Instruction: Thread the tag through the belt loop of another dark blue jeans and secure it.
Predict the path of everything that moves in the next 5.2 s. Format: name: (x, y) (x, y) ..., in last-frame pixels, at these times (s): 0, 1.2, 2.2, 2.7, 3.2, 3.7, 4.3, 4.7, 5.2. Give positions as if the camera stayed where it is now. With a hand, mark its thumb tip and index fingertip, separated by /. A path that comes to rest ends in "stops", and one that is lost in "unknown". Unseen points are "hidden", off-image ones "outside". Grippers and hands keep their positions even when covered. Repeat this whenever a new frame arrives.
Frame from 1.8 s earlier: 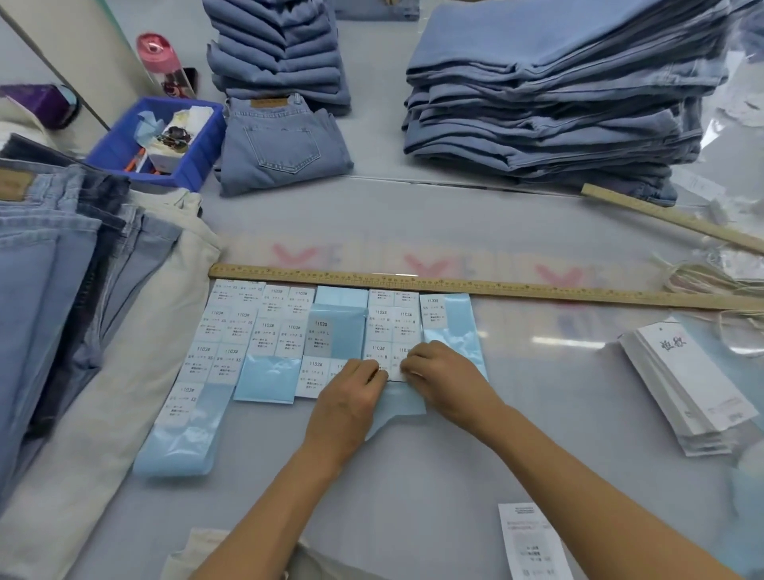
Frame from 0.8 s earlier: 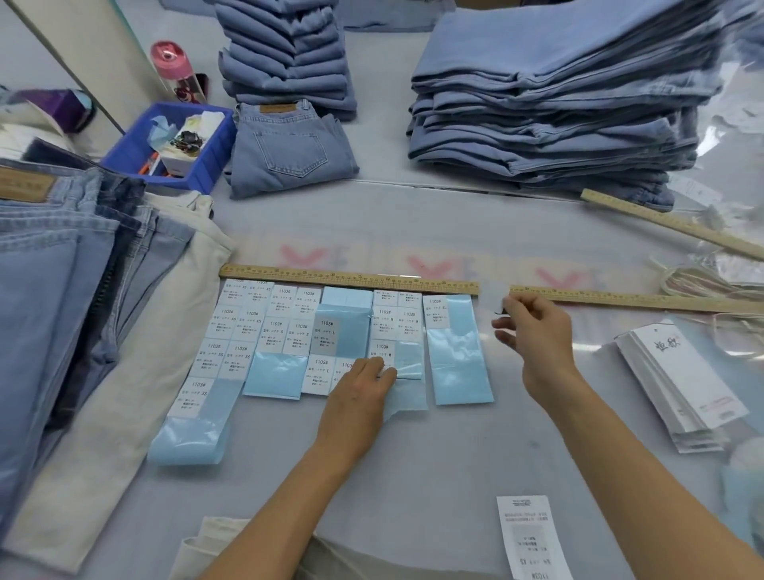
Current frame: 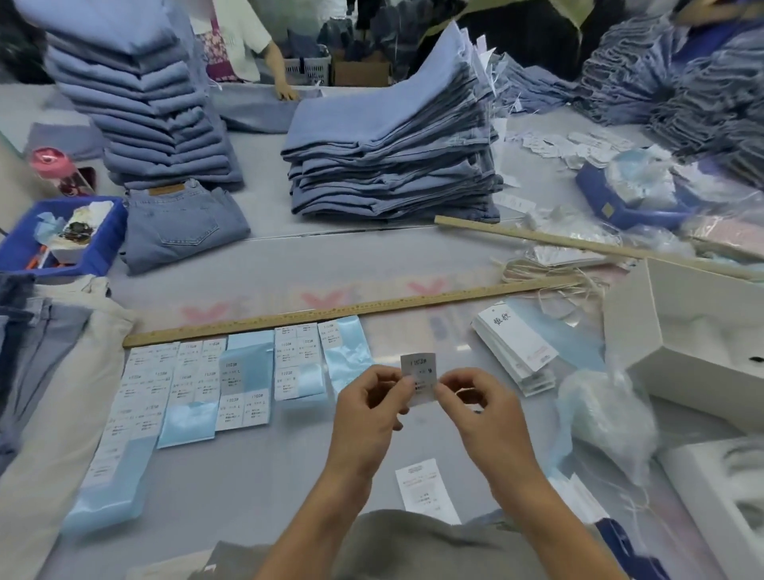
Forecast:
small white printed sticker: (419, 375) (604, 371) (555, 355) (525, 369) (528, 380) (522, 390) (517, 387) (518, 385) (506, 382)
white hang tag with black calligraphy: (517, 335) (516, 332) (524, 357) (517, 369) (515, 387) (492, 396) (482, 386) (501, 379) (495, 376)
left hand: (407, 375)/(410, 380) (544, 348)/(538, 356) (510, 378)/(482, 333) (503, 366)/(510, 364) (490, 371)/(506, 371) (474, 375)/(490, 379) (467, 369)/(475, 363) (495, 371)/(513, 362) (485, 353)/(495, 347)
right hand: (434, 382)/(438, 377) (614, 389)/(613, 389) (555, 376)/(557, 370) (539, 377)/(540, 378) (544, 382)/(542, 384) (538, 399)/(523, 390) (532, 398)/(528, 397) (534, 394)/(523, 392) (513, 392)/(518, 390)

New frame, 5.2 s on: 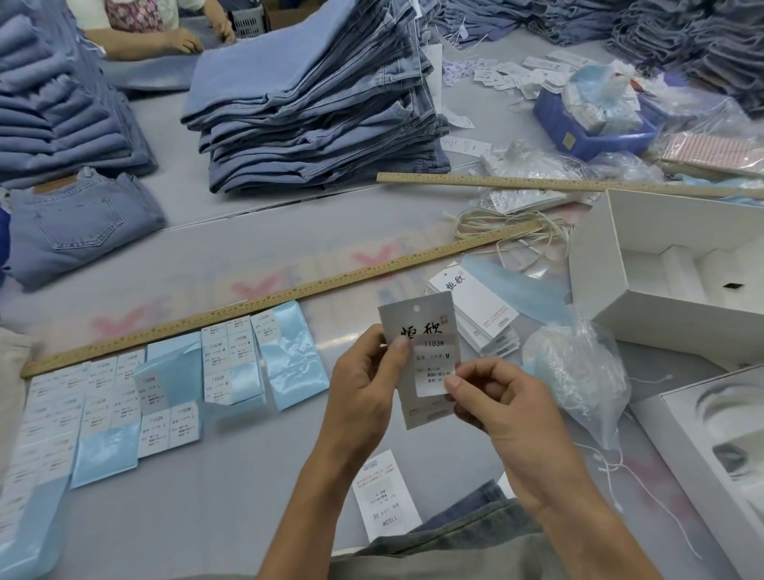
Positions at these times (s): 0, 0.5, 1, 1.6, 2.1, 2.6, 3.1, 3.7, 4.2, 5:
small white printed sticker: (434, 367) (435, 372) (481, 421) (437, 420) (440, 429) outside outside outside outside outside
white hang tag with black calligraphy: (424, 360) (427, 381) (482, 444) (431, 434) (438, 446) outside outside outside outside outside
thin white tag string: hidden hidden hidden (602, 456) (584, 452) outside outside outside outside outside
left hand: (406, 336)/(419, 327) (430, 349)/(416, 327) (489, 437)/(464, 377) (430, 391)/(422, 380) (430, 395)/(435, 389) (546, 575)/(540, 508) outside outside/(536, 578) outside outside
right hand: (445, 377)/(448, 376) (447, 373)/(459, 366) (515, 338)/(497, 360) (609, 471)/(626, 472) (590, 462)/(588, 466) outside outside outside outside outside

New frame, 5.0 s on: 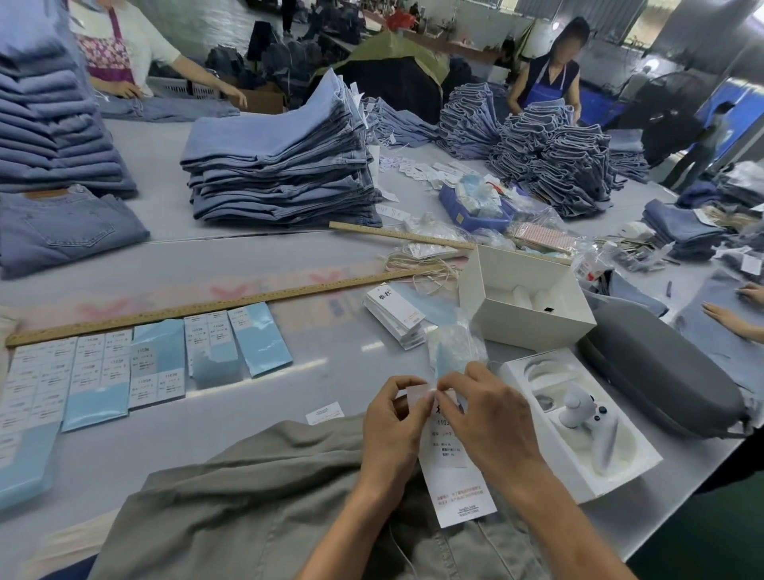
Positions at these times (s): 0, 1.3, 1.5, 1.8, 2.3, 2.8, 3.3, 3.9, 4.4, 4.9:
small white printed sticker: (446, 444) (433, 434) (432, 434) (426, 431) (424, 429) (431, 408) hidden hidden hidden hidden
white hang tag with black calligraphy: (452, 458) (434, 448) (435, 450) (427, 448) (418, 450) (434, 436) (493, 373) (518, 426) (535, 464) (535, 464)
thin white tag string: (433, 392) (439, 392) (426, 389) (438, 386) (438, 384) (437, 352) (521, 311) (475, 432) (452, 451) (448, 452)
left hand: (431, 391)/(428, 387) (411, 395)/(425, 380) (411, 387)/(436, 381) (412, 388)/(434, 381) (411, 392)/(434, 381) (416, 361)/(436, 347) (527, 287)/(539, 270) (457, 430)/(445, 428) (442, 437)/(440, 444) (417, 446)/(445, 440)
right hand: (437, 394)/(441, 392) (430, 395)/(432, 391) (432, 395)/(433, 389) (429, 390)/(433, 389) (438, 385)/(436, 381) (446, 366)/(453, 348) (555, 307)/(582, 278) (499, 425)/(501, 429) (456, 468)/(455, 454) (448, 455)/(444, 449)

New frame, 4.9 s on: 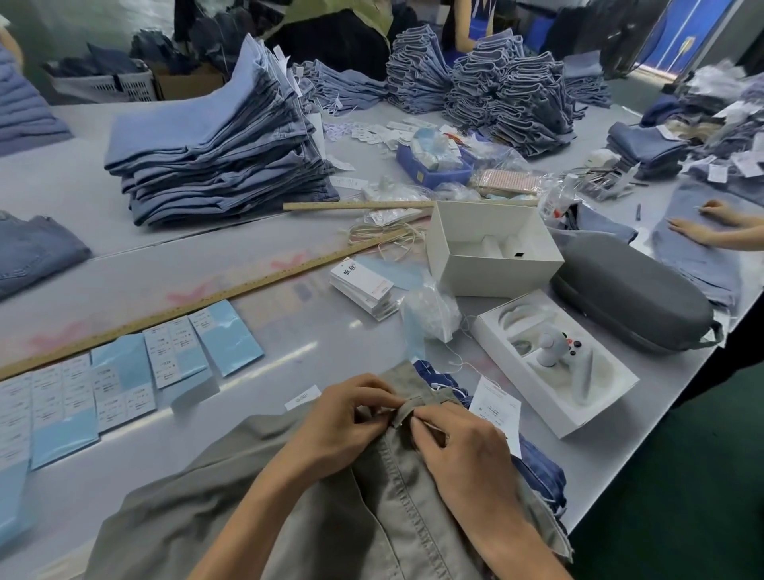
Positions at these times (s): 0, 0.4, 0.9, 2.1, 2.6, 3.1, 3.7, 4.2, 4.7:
white hang tag with black calligraphy: (495, 414) (499, 406) (444, 409) (433, 427) (449, 435) (456, 435) (449, 430) (439, 435) hidden
thin white tag string: (412, 417) (405, 408) (366, 367) (402, 395) (415, 412) (413, 417) (400, 411) (387, 407) hidden
left hand: (382, 417)/(408, 406) (376, 403)/(381, 401) (334, 342)/(336, 340) (394, 375)/(395, 365) (415, 414)/(415, 385) (412, 413)/(413, 384) (423, 413)/(408, 389) (383, 394)/(380, 388) outside
right hand: (412, 421)/(406, 416) (427, 418)/(427, 388) (450, 435)/(443, 425) (424, 402)/(422, 397) (429, 409)/(425, 398) (425, 408)/(420, 396) (426, 423)/(421, 410) (403, 398)/(397, 382) (106, 469)/(81, 462)

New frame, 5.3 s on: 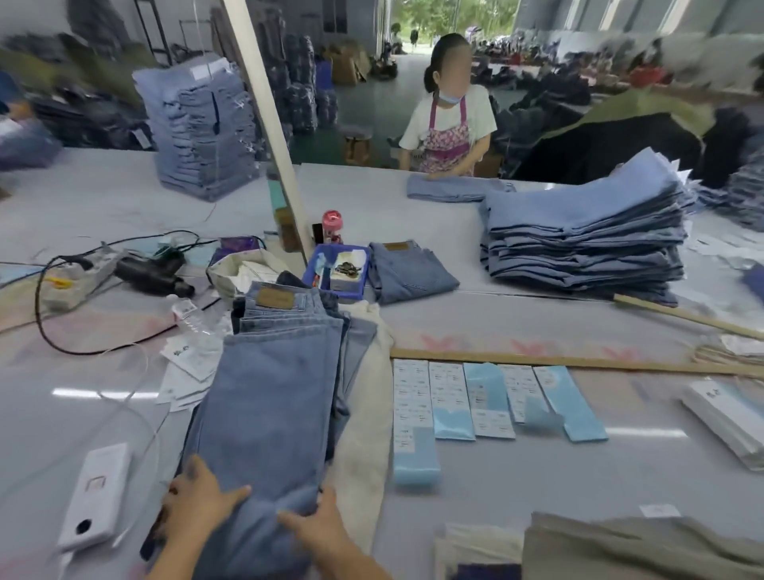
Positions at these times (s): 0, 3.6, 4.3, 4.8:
blue jeans with brown leather patch: (269, 437) hidden outside outside

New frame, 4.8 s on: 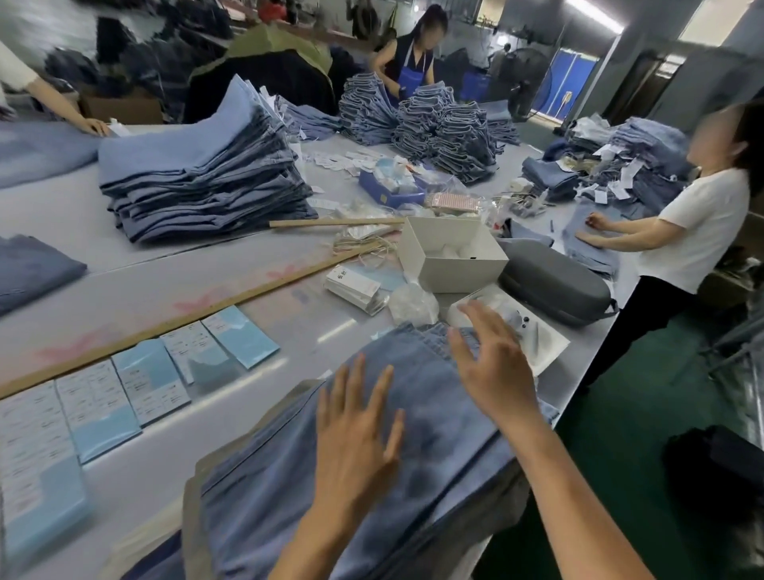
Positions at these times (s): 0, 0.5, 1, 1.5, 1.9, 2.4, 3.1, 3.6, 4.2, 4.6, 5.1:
blue jeans with brown leather patch: (376, 460) (412, 399) (434, 374) (402, 381) (372, 344) (372, 344) (461, 367) (484, 361) (477, 372) (477, 369) (468, 373)
left hand: (399, 413)/(387, 369) (406, 433)/(404, 412) (435, 348)/(420, 334) (441, 356)/(426, 347) (319, 308)/(321, 305) (300, 322)/(304, 314) (480, 329)/(461, 344) (548, 316)/(503, 304) (455, 312)/(458, 301) (455, 310)/(451, 303) (445, 342)/(472, 284)
right hand: (447, 333)/(450, 310) (458, 372)/(464, 372) (451, 382)/(458, 371) (471, 300)/(463, 299) (343, 289)/(340, 291) (361, 283)/(355, 280) (520, 365)/(516, 350) (514, 370)/(522, 342) (496, 347)/(477, 325) (494, 363)/(492, 365) (493, 372)/(492, 376)

